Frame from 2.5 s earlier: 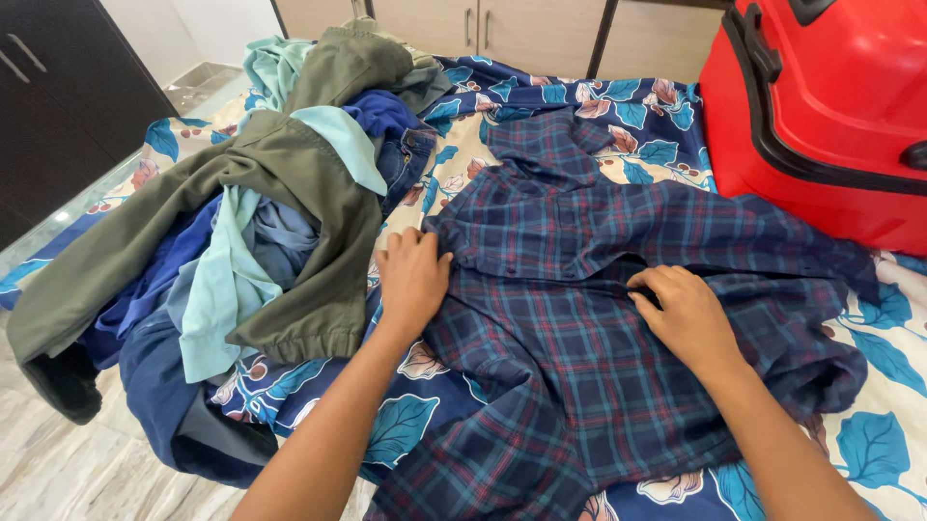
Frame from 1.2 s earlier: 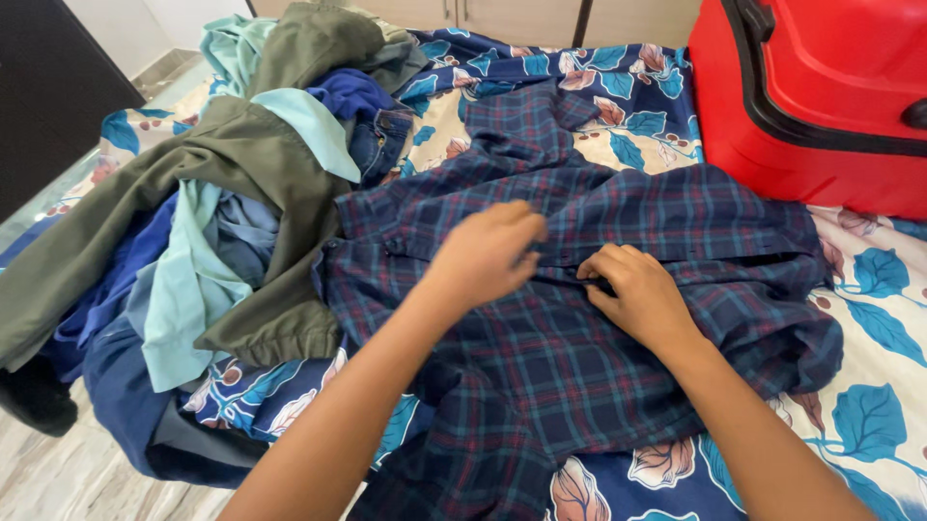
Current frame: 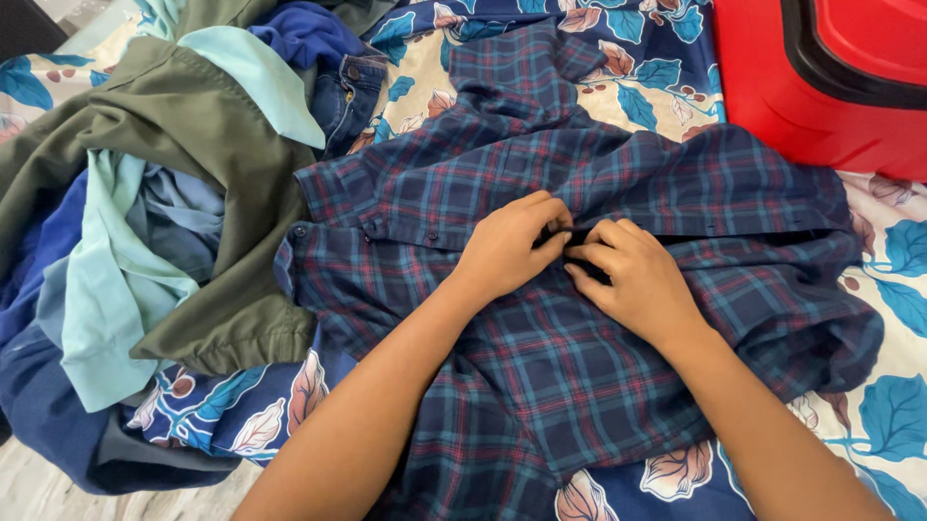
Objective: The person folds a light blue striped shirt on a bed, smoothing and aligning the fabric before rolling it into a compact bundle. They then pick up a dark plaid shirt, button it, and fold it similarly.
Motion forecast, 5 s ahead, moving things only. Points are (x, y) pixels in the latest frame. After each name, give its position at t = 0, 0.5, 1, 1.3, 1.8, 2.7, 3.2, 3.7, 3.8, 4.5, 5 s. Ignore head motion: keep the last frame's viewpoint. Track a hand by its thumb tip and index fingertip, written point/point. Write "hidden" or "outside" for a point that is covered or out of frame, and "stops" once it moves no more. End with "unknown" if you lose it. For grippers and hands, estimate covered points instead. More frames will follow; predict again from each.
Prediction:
dark plaid shirt: (558, 268) (567, 263) (572, 269) (574, 269) (573, 275) (574, 276) (575, 274) (575, 273) (575, 273) (571, 274) (574, 284)
left hand: (567, 237)/(564, 227) (569, 242)/(563, 234) (574, 246)/(572, 241) (566, 241)/(575, 243) (572, 254)/(578, 245) (575, 254)/(579, 242) (577, 253)/(578, 242) (581, 248)/(577, 242) (581, 246)/(575, 241) (562, 256)/(547, 244) (550, 279)/(549, 251)
right hand: (573, 271)/(577, 256) (586, 264)/(585, 251) (586, 266)/(585, 253) (587, 267)/(585, 254) (585, 264)/(586, 232) (597, 255)/(597, 245) (597, 253)/(598, 245) (595, 253)/(598, 244) (592, 256)/(598, 244) (592, 255)/(596, 238) (601, 275)/(610, 202)

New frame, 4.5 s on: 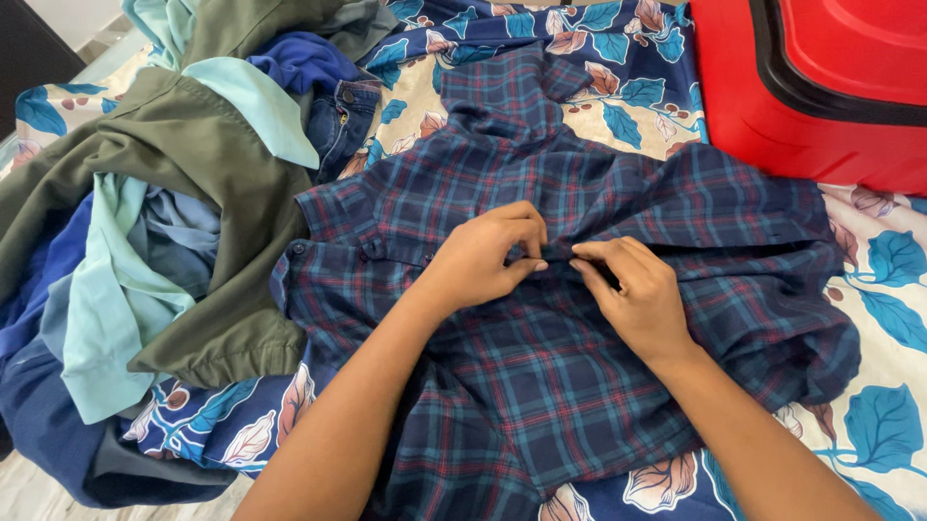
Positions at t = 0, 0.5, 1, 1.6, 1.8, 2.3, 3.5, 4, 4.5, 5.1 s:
dark plaid shirt: (555, 287) (558, 296) (572, 299) (578, 318) (580, 311) stops
left hand: (545, 269)/(530, 258) (535, 292)/(533, 264) (613, 275)/(620, 247) (634, 252)/(627, 246) (634, 254)/(631, 242) (640, 253)/(638, 249) (644, 274)/(643, 258) (649, 275)/(648, 262) stops
right hand: (574, 268)/(578, 251) (585, 288)/(591, 217) (633, 302)/(640, 277) (648, 293)/(650, 281) (652, 291)/(654, 278) (658, 283)/(657, 268) (664, 278)/(663, 262) (668, 277)/(668, 270) stops

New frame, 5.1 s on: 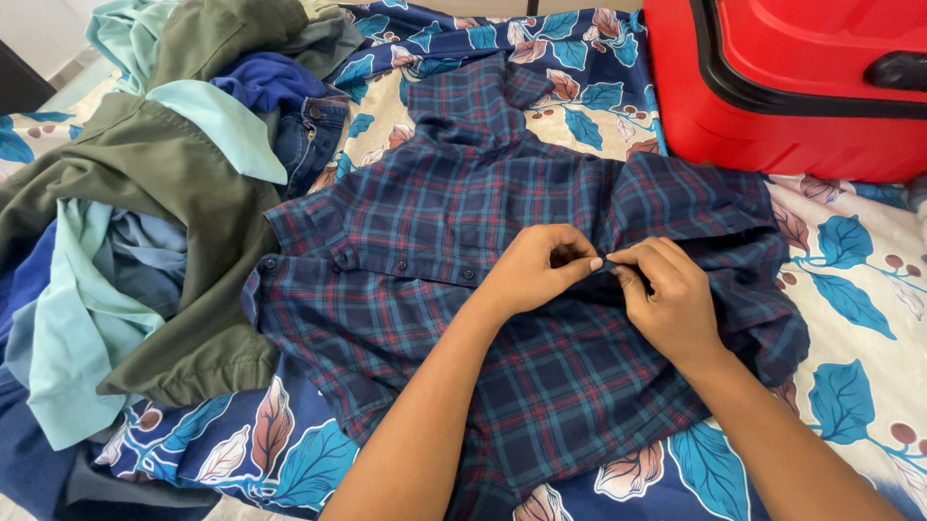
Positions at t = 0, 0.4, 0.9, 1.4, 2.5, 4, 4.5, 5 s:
dark plaid shirt: (539, 307) (543, 318) (539, 304) (553, 326) (533, 296) stops
left hand: (599, 264)/(592, 261) (598, 249)/(591, 252) (579, 275)/(558, 264) (609, 320)/(610, 278) (657, 248)/(661, 240) (672, 265)/(662, 248) (674, 266)/(660, 248) (689, 278)/(668, 263)
right hand: (617, 267)/(616, 258) (612, 274)/(613, 265) (626, 271)/(625, 248) (665, 296)/(689, 236) (673, 288)/(670, 271) (690, 276)/(686, 251) (700, 273)/(699, 264) (701, 270)/(704, 258)

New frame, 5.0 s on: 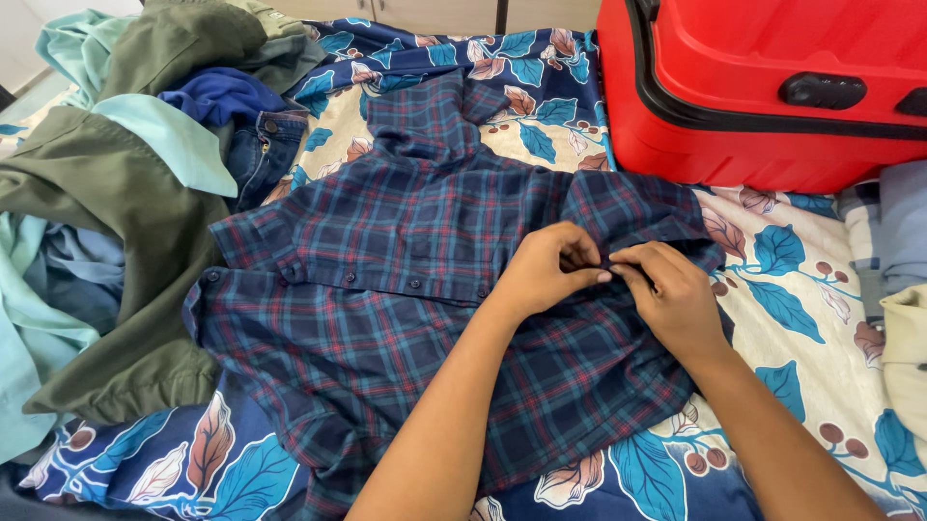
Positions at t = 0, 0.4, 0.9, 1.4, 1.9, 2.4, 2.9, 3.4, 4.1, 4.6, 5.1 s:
dark plaid shirt: (471, 294) (457, 293) (474, 297) (474, 297) (475, 297) (478, 298) (503, 298) (530, 315) (452, 304) (463, 309) (482, 312)
left hand: (610, 277)/(592, 263) (578, 295)/(567, 286) (637, 283)/(639, 249) (619, 256)/(618, 233) (592, 279)/(632, 232) (611, 287)/(639, 227) (504, 240)/(513, 216) (321, 283)/(301, 278) (214, 261)/(186, 220) (246, 288)/(232, 223) (165, 293)/(189, 296)
right hand: (620, 269)/(621, 257) (667, 262)/(675, 216) (664, 264)/(684, 209) (727, 276)/(706, 239) (679, 272)/(694, 242) (659, 285)/(669, 223) (680, 295)/(699, 281) (675, 250)/(701, 222) (407, 242)/(411, 236) (275, 235)/(290, 220) (329, 212)/(315, 215)

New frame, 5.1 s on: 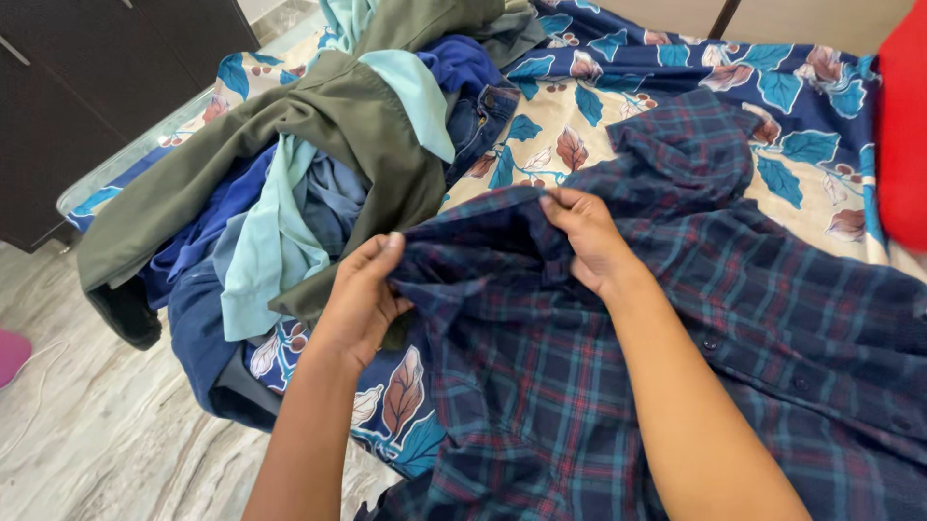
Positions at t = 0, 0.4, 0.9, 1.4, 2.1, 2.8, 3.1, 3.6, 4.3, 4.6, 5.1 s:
dark plaid shirt: (702, 355) (709, 347) (700, 354) (708, 351) (673, 334) (631, 216) (638, 221) (645, 279) (657, 282) (673, 286) (654, 291)
olive green trousers: (348, 109) (348, 109) (348, 109) (348, 109) (348, 109) (348, 109) (348, 109) (348, 109) (335, 109) (330, 99) (330, 99)
left hand: (394, 240)/(408, 247) (372, 240)/(411, 240) (440, 287)/(414, 216) (411, 277)/(419, 277) (611, 193)/(589, 156) (504, 55)/(487, 33) (460, 194)/(429, 144) (434, 288)/(410, 258) (408, 213)/(370, 189) (456, 220)/(434, 235) (398, 236)/(378, 205)
right hand: (544, 198)/(526, 196) (543, 198)/(517, 196) (494, 232)/(520, 231) (486, 260)/(492, 249) (751, 256)/(771, 235) (774, 143)/(793, 120) (810, 317)/(862, 310) outside outside outside outside

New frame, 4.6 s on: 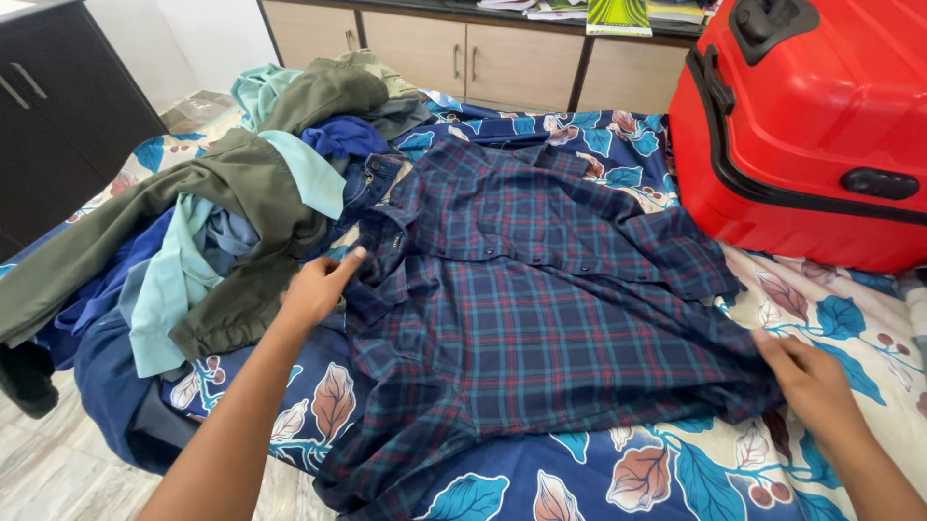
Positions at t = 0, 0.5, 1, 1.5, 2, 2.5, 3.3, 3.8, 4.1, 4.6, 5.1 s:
dark plaid shirt: (533, 289) (518, 294) (522, 293) (533, 273) (507, 228) (478, 224) (531, 263) (525, 275) (526, 279) (514, 278) (534, 286)
left hand: (356, 260)/(341, 278) (305, 280)/(285, 256) (492, 270)/(494, 256) (530, 249)/(525, 233) (530, 246)/(526, 228) (531, 245)/(527, 224) (529, 244)/(529, 225) (534, 252)/(530, 227) (538, 261)/(536, 237) (705, 396)/(712, 375) (809, 457)/(790, 458)
right hand: (761, 343)/(757, 347) (754, 374)/(752, 345) (672, 312)/(706, 320) (615, 162)/(609, 161) (544, 129)/(553, 139) (558, 160)/(567, 159) (603, 132)/(615, 119) (662, 297)/(695, 266) (782, 295)/(757, 295) (747, 321)/(735, 311) (787, 315)/(774, 287)

